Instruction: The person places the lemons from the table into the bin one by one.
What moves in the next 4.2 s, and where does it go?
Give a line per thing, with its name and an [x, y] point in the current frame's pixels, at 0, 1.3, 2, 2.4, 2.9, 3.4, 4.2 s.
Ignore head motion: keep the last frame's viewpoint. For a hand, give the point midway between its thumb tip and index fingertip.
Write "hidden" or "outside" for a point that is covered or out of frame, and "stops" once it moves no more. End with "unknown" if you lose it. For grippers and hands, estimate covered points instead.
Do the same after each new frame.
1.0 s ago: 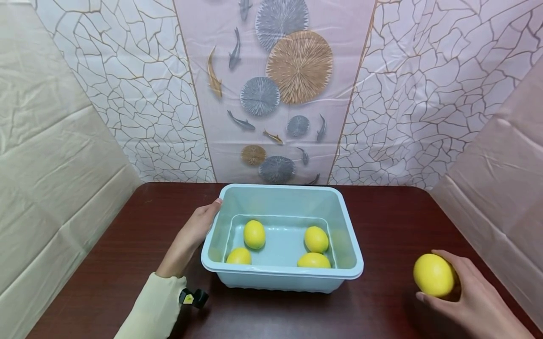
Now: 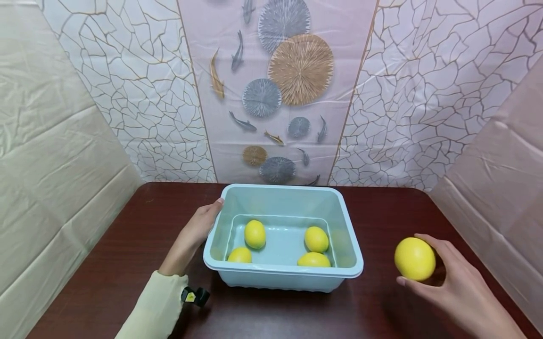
yellow lemon: [415, 259] [384, 239] [357, 233] [348, 231] [338, 227] [331, 223] [321, 220]
right hand: [408, 258] [380, 239] [353, 234] [346, 233] [337, 227] [330, 223] [320, 221]

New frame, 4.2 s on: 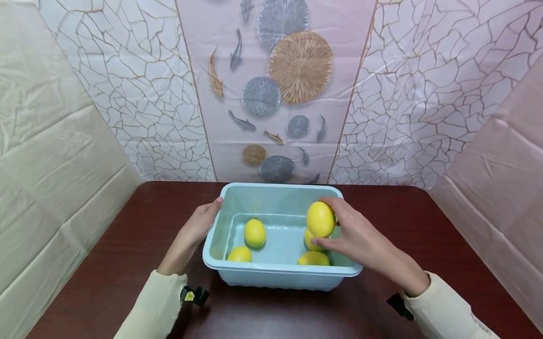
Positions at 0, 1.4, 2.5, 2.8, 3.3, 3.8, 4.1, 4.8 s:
yellow lemon: [321, 219] [303, 226] [297, 232] [296, 233] [295, 237] [294, 239] [295, 241] [296, 244]
right hand: [320, 220] [303, 228] [298, 234] [297, 235] [295, 238] [295, 240] [295, 240] [293, 230]

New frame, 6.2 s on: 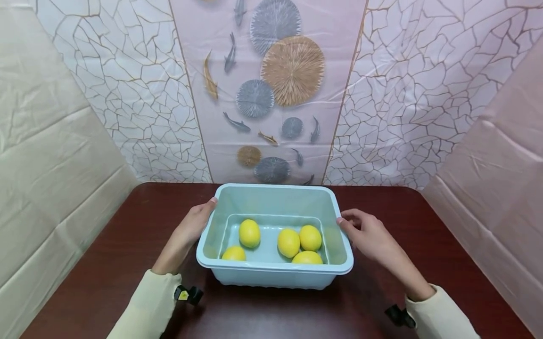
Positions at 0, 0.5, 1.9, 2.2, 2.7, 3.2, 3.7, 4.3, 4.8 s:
yellow lemon: [288, 243] [288, 243] [239, 249] [230, 250] [231, 250] [249, 248] [277, 245] [293, 243] [292, 245]
light blue plastic bin: [276, 236] [275, 236] [213, 243] [201, 245] [204, 245] [225, 244] [262, 240] [281, 237] hidden
left hand: [225, 204] [225, 208] [170, 223] [158, 224] [161, 225] [178, 226] [207, 224] [224, 214] unknown
right hand: [341, 217] [341, 222] [287, 230] [277, 238] [278, 241] [298, 239] [330, 234] [349, 235] unknown

